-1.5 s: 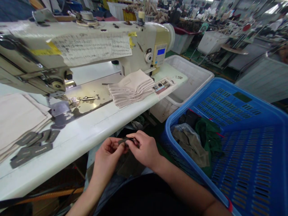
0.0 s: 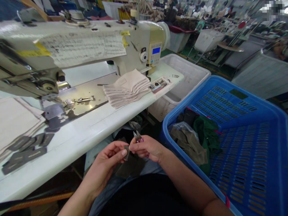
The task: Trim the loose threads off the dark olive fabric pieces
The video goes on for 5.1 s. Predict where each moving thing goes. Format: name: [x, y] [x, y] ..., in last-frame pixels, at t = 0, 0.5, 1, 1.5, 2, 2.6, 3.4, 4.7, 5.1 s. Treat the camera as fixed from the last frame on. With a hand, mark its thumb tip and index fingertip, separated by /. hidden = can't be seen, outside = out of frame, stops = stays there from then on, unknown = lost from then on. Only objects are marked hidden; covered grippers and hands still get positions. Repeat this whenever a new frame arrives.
small dark olive label: [126, 152] [124, 143] [120, 142] [121, 143] [121, 143] [124, 144] [118, 142] [123, 142] [124, 143]
thread snips: [138, 137] [136, 139] [127, 141] [128, 143] [128, 142] [136, 131] [147, 127] [136, 141] [130, 144]
left hand: [128, 150]/[127, 147] [126, 143]/[120, 146] [123, 143]/[119, 148] [124, 145]/[120, 149] [124, 145]/[120, 149] [125, 144]/[120, 149] [119, 142]/[114, 147] [127, 142]/[124, 143] [129, 145]/[126, 145]
right hand: [127, 148]/[133, 149] [128, 141]/[131, 139] [127, 144]/[123, 134] [125, 145]/[122, 140] [125, 144]/[122, 139] [131, 134]/[130, 130] [144, 128]/[143, 128] [129, 141]/[127, 141] [130, 145]/[128, 146]

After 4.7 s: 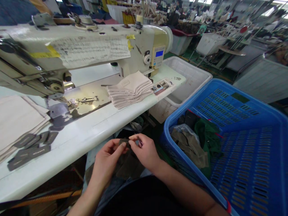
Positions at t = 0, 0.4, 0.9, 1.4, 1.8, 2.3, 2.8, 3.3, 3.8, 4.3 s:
thread snips: [138, 142] [131, 144] [134, 136] [132, 141] [133, 137] [133, 141] [137, 140] [138, 137] [143, 132] [135, 140]
left hand: [129, 143]/[126, 144] [131, 146]/[128, 145] [126, 141]/[122, 138] [126, 143]/[122, 140] [128, 143]/[124, 140] [126, 143]/[122, 140] [131, 145]/[127, 143] [128, 144]/[124, 142] [126, 143]/[124, 140] [126, 144]/[124, 143]
right hand: [131, 141]/[128, 142] [132, 146]/[130, 147] [135, 138]/[131, 134] [130, 142]/[128, 137] [132, 139]/[129, 135] [129, 143]/[127, 138] [129, 139]/[129, 144] [130, 140]/[130, 145] [136, 131]/[139, 140] [130, 141]/[129, 139]

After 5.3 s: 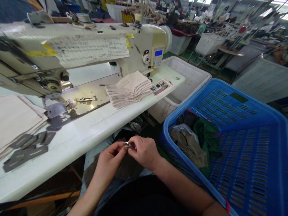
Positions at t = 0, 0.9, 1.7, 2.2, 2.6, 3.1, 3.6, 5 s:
small dark olive label: [126, 145] [126, 142] [123, 143] [123, 144] [110, 144] hidden hidden hidden
thread snips: [131, 145] [139, 137] [135, 142] [132, 157] [129, 162] [140, 144] [134, 154] [141, 138]
dark olive fabric piece: [129, 167] [129, 167] [129, 167] [129, 167] [129, 167] [129, 167] [122, 165] [126, 151]
left hand: [130, 146]/[128, 148] [128, 146]/[125, 143] [125, 144]/[124, 145] [120, 143]/[120, 138] [107, 143]/[110, 141] [31, 136]/[34, 131] [114, 156]/[115, 148] [114, 145]/[108, 139]
right hand: [128, 145]/[129, 144] [130, 140]/[132, 145] [126, 144]/[128, 138] [129, 151]/[125, 151] [125, 158]/[122, 160] [137, 144]/[136, 146] [130, 157]/[128, 157] [132, 141]/[135, 145]

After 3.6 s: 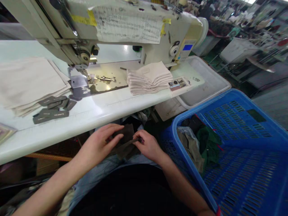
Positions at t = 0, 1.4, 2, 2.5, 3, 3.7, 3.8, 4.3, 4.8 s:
thread snips: [139, 139] [150, 127] [153, 124] [151, 124] [147, 124] [139, 132] [138, 131] [146, 133] [147, 128]
dark olive fabric piece: [127, 146] [135, 134] [137, 131] [137, 132] [137, 133] [135, 132] [134, 134] [136, 131] [138, 137]
left hand: [124, 136]/[125, 129] [127, 125]/[121, 119] [139, 136]/[135, 128] [138, 132]/[135, 127] [138, 133]/[134, 130] [137, 130]/[133, 127] [135, 129]/[130, 125] [132, 131]/[136, 121] [138, 136]/[136, 129]
right hand: [134, 141]/[133, 140] [141, 126]/[142, 131] [140, 123]/[141, 125] [137, 125]/[141, 125] [138, 125]/[140, 128] [127, 139]/[130, 126] [128, 138]/[130, 127] [137, 134]/[138, 133] [135, 131]/[137, 131]

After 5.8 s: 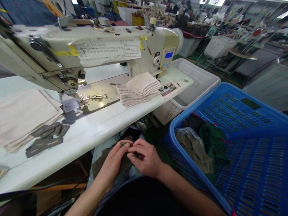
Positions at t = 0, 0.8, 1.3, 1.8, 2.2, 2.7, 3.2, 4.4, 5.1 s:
thread snips: [136, 154] [138, 145] [138, 145] [137, 147] [137, 148] [139, 145] [142, 148] [150, 138] [136, 141]
dark olive fabric piece: [125, 161] [130, 157] [130, 157] [133, 156] [134, 157] [133, 156] [133, 157] [139, 152] [134, 153]
left hand: [130, 142]/[132, 144] [134, 146]/[135, 150] [135, 146]/[134, 152] [134, 149]/[133, 155] [134, 153]/[132, 158] [135, 149]/[134, 150] [134, 151]/[137, 148] [138, 145]/[137, 151] [132, 143]/[132, 146]
right hand: [127, 158]/[124, 155] [135, 144]/[134, 150] [135, 144]/[135, 152] [135, 144]/[140, 153] [134, 148]/[139, 153] [135, 142]/[137, 147] [136, 151]/[135, 153] [141, 145]/[143, 146] [137, 142]/[138, 146]

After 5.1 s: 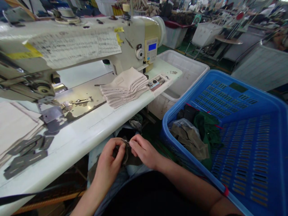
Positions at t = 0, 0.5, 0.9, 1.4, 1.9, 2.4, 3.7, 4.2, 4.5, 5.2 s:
thread snips: [128, 142] [131, 142] [129, 142] [130, 143] [131, 144] [134, 146] [129, 144] [129, 145] [129, 143] [136, 143]
left hand: [124, 145]/[125, 147] [127, 147]/[129, 148] [126, 146]/[127, 148] [128, 149]/[129, 148] [128, 149]/[129, 149] [126, 147]/[126, 153] [125, 146]/[125, 150] stops

